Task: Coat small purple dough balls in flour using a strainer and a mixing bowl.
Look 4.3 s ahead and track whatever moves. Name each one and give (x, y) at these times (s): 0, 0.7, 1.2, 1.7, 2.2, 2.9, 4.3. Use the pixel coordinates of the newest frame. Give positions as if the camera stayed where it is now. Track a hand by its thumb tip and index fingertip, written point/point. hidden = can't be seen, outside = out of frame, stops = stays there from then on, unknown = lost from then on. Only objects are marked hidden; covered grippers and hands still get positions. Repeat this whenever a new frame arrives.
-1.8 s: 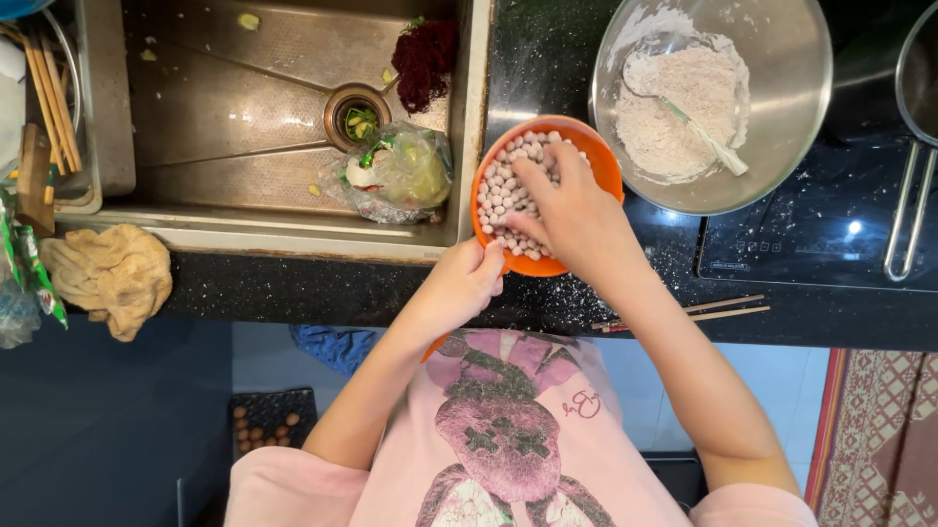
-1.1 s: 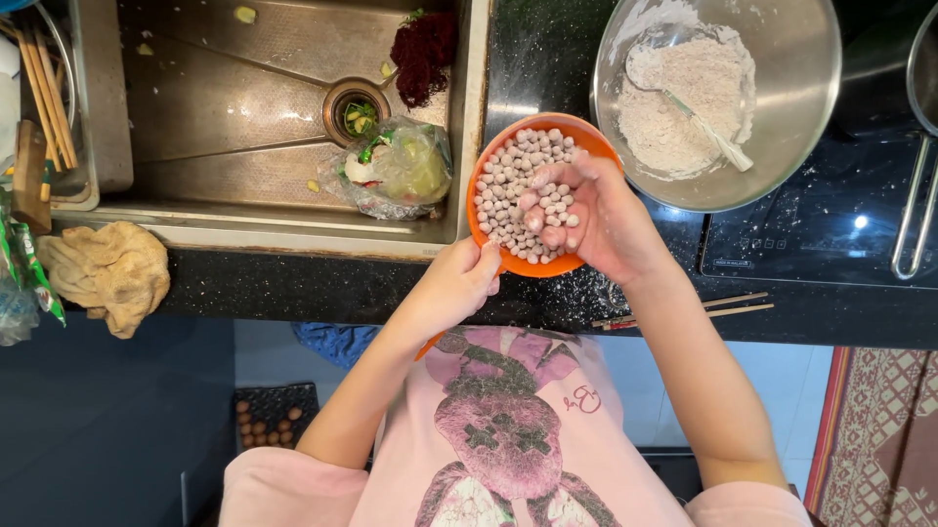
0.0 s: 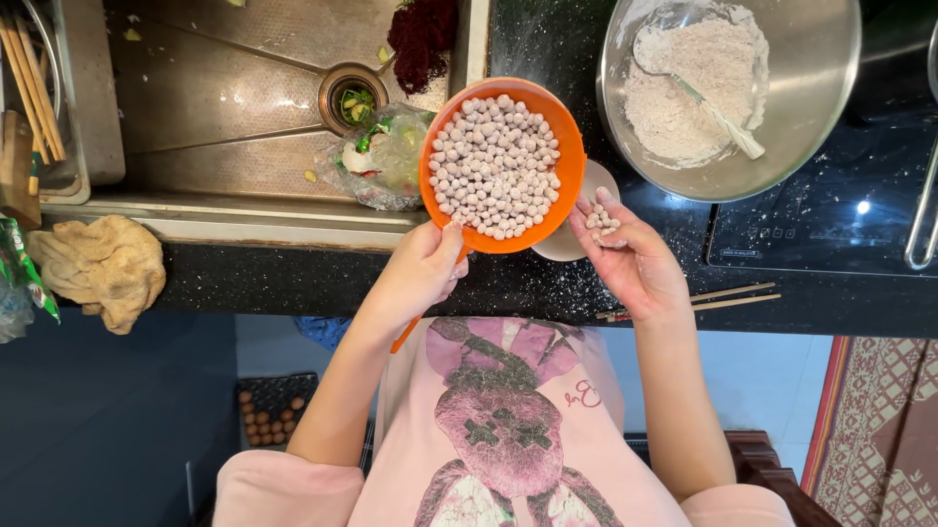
orange plastic strainer with dough balls: (501, 165) (506, 163) (551, 191) (545, 184) (572, 202) (584, 217) (578, 208)
left hand: (459, 221)/(473, 247) (470, 225)/(481, 246) (519, 252)/(525, 253) (520, 248)/(499, 218) (530, 254)/(506, 246) (538, 270)/(514, 256) (529, 263)/(508, 264)
right hand: (603, 236)/(595, 196) (586, 227)/(587, 174) (586, 213)/(590, 174) (584, 215)/(591, 178) (561, 268)/(569, 235) (565, 270)/(573, 218) (620, 245)/(619, 204)

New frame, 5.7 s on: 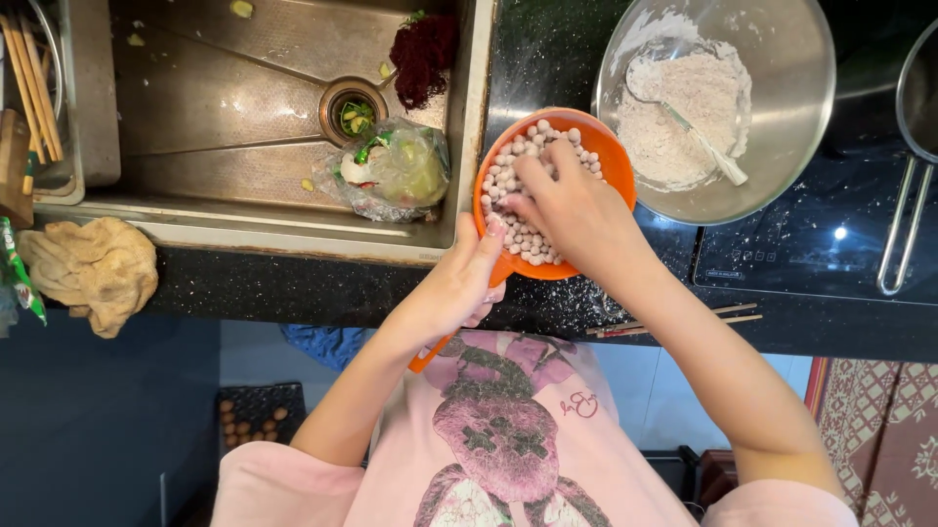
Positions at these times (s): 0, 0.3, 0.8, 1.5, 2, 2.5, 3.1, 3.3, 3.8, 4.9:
orange plastic strainer with dough balls: (554, 193) (559, 197) (569, 203) (508, 161) (506, 158) (520, 166) (512, 161) (517, 164) (528, 167) (565, 215)
handful of floured purple dough balls: hidden (570, 201) (582, 200) (593, 238) (586, 230) hidden hidden hidden hidden hidden
left hand: (496, 223)/(492, 235) (500, 223)/(495, 239) (506, 230)/(502, 232) (446, 198)/(460, 212) (453, 200)/(459, 216) (470, 217)/(465, 217) (470, 220)/(461, 211) (473, 221)/(460, 215) (479, 222)/(473, 215) (529, 261)/(502, 253)
right hand: (509, 210)/(521, 171) (552, 169)/(548, 167) (607, 165)/(576, 165) (611, 220)/(589, 205) (570, 246)/(571, 200) (561, 234)/(546, 205) (582, 248)/(565, 185) (603, 230)/(590, 186) (633, 156)/(639, 110) (610, 169)/(581, 182)

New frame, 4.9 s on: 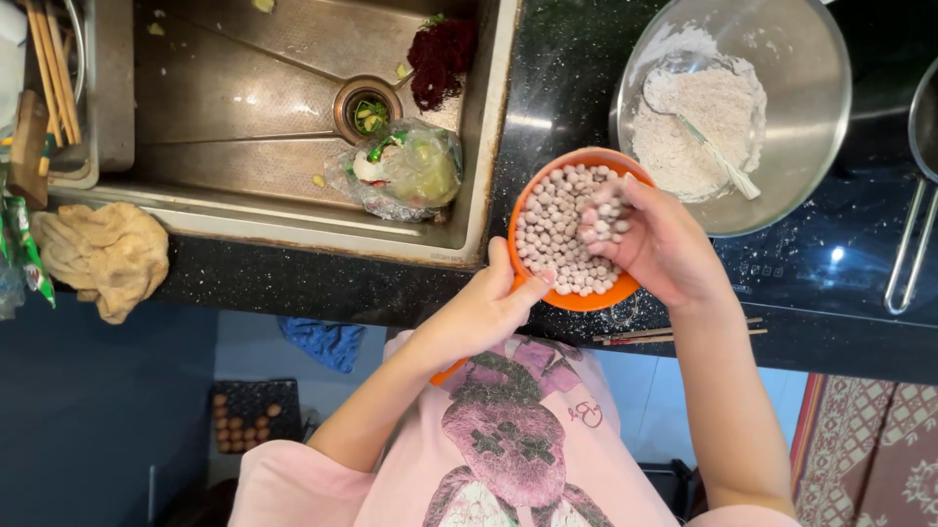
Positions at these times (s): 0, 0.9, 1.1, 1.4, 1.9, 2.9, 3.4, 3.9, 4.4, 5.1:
orange plastic strainer with dough balls: (585, 228) (510, 179) (525, 188) (573, 218) (567, 216) (527, 176) (571, 212) (690, 273) (764, 283) (757, 288)
handful of floured purple dough balls: (608, 217) (584, 226) hidden hidden hidden hidden hidden hidden hidden hidden
handful of floured purple dough balls: hidden hidden hidden hidden (592, 220) (615, 248) hidden hidden hidden hidden
left hand: (548, 272)/(520, 264) (475, 235)/(460, 226) (489, 244)/(475, 234) (533, 266)/(510, 257) (531, 267)/(506, 252) (493, 240)/(479, 221) (529, 268)/(516, 240) (637, 315)/(617, 294) (715, 298)/(696, 292) (715, 311)/(680, 299)
right hand: (630, 185)/(602, 197) (633, 206)/(596, 190) (626, 230)/(627, 189) (534, 245)/(541, 197) (591, 199)/(575, 199) (658, 234)/(608, 220) (678, 254)/(639, 246) (819, 314)/(802, 282) (718, 302)/(744, 257) (724, 292)/(729, 268)

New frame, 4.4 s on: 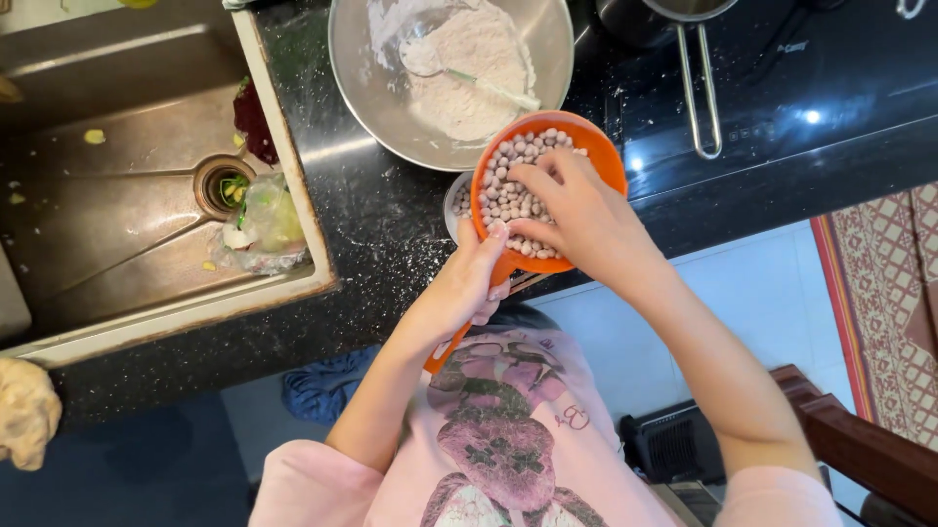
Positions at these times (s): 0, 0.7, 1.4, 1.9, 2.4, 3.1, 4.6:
orange plastic strainer with dough balls: (548, 192) (549, 198) (477, 186) (452, 174) (424, 162) (446, 195) (463, 182)
left hand: (499, 226)/(503, 226) (510, 239)/(499, 238) (434, 233)/(425, 238) (410, 228)/(405, 232) (392, 221)/(393, 227) (422, 252)/(407, 255) (430, 244)/(412, 240)
right hand: (515, 228)/(515, 175) (521, 216)/(518, 190) (515, 150)/(496, 146) (526, 154)/(496, 160) (534, 208)/(520, 190) (460, 230)/(457, 215) (441, 214)/(438, 189)

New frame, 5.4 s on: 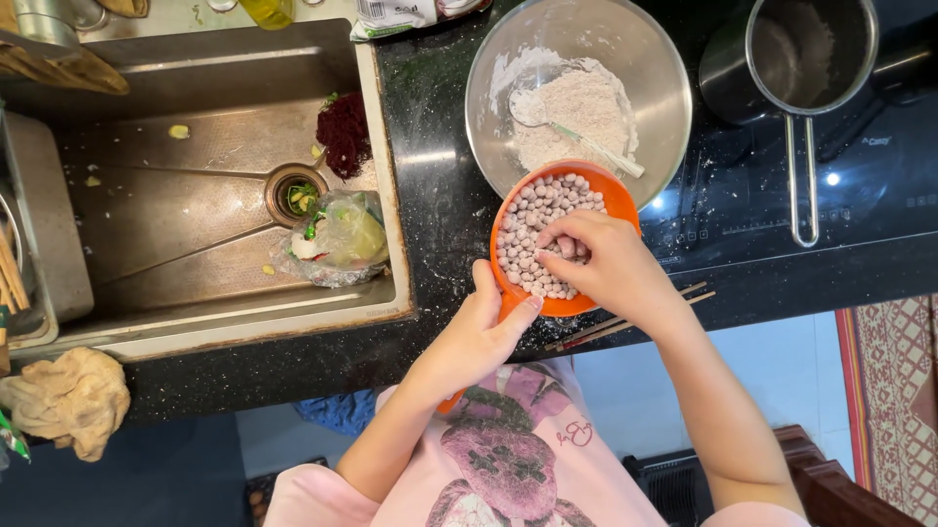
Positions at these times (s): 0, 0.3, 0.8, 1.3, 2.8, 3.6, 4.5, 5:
right hand: (543, 261)/(548, 244) (546, 254)/(549, 242) (647, 146)/(648, 144) (542, 285)/(542, 202) (544, 280)/(534, 231) (526, 243)/(529, 222) (522, 274)/(506, 219) (571, 194)/(564, 207)

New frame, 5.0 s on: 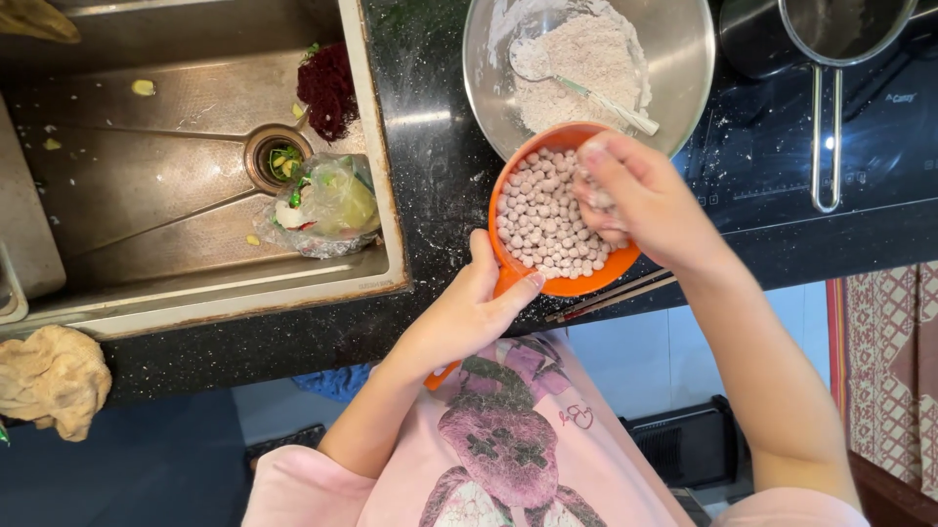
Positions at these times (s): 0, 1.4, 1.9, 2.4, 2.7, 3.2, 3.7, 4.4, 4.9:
orange plastic strainer with dough balls: (569, 208) (572, 202) (576, 212) (580, 210) (576, 207) (571, 203) (522, 161) (552, 191) (599, 182)
handful of floured purple dough balls: hidden hidden hidden hidden (585, 219) (618, 198) (626, 223) hidden hidden
left hand: (541, 277)/(512, 251) (537, 274)/(505, 240) (538, 283)/(515, 246) (541, 280)/(514, 244) (538, 273)/(512, 248) (534, 267)/(509, 241) (490, 244)/(468, 222) (518, 262)/(492, 226) (553, 256)/(519, 222)
right hand: (587, 157)/(578, 172) (546, 262)/(545, 169) (543, 243)/(542, 177) (546, 240)/(543, 195) (567, 191)/(565, 185) (624, 151)/(614, 169) (651, 187)/(635, 211) (562, 250)/(568, 191) (539, 209)/(556, 132)

